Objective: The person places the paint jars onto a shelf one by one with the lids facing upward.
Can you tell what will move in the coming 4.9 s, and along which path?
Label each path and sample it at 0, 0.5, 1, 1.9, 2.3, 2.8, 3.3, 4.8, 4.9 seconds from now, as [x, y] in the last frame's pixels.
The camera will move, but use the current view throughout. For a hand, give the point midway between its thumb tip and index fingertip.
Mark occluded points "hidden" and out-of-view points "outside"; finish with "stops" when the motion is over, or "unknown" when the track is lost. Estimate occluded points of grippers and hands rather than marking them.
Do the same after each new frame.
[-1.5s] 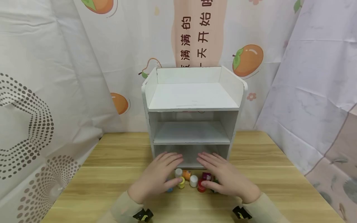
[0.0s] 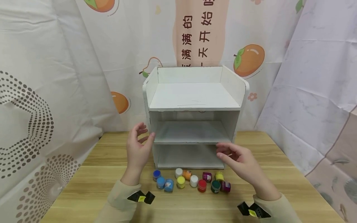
right hand: [221, 152] [210, 161] [205, 173] [206, 187] [206, 187] [205, 187] stops

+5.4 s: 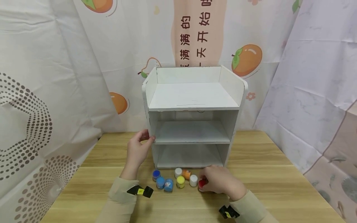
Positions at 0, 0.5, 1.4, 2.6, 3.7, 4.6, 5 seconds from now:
red paint jar: [202, 185] [202, 184] [208, 167] [220, 118] [225, 101] [222, 97] [222, 97]
right hand: [204, 189] [204, 190] [211, 168] [223, 117] [228, 100] stops

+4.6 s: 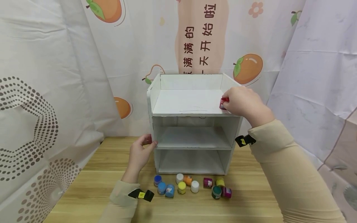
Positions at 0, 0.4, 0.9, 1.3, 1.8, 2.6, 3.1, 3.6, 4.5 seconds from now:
right hand: [229, 105] [228, 104] [228, 96] [229, 105] [223, 124] [210, 151] [207, 162] [202, 172] [198, 189]

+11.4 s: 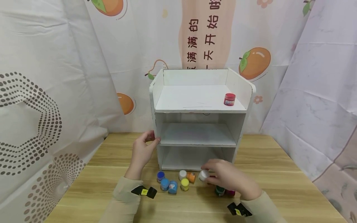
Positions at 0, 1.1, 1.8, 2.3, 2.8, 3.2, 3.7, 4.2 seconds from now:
white paint jar: [204, 176] [211, 154] [215, 126] [219, 107] [215, 99] [213, 98] [212, 100] [210, 99]
right hand: [206, 177] [213, 156] [219, 129] [222, 109] [218, 99] [216, 97] [214, 99] [213, 97]

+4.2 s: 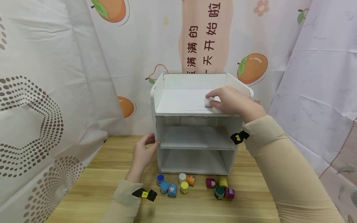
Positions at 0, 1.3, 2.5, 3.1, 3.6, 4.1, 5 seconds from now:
right hand: [212, 100] [217, 102] [212, 139] [212, 157] [216, 171] [219, 186] [221, 193]

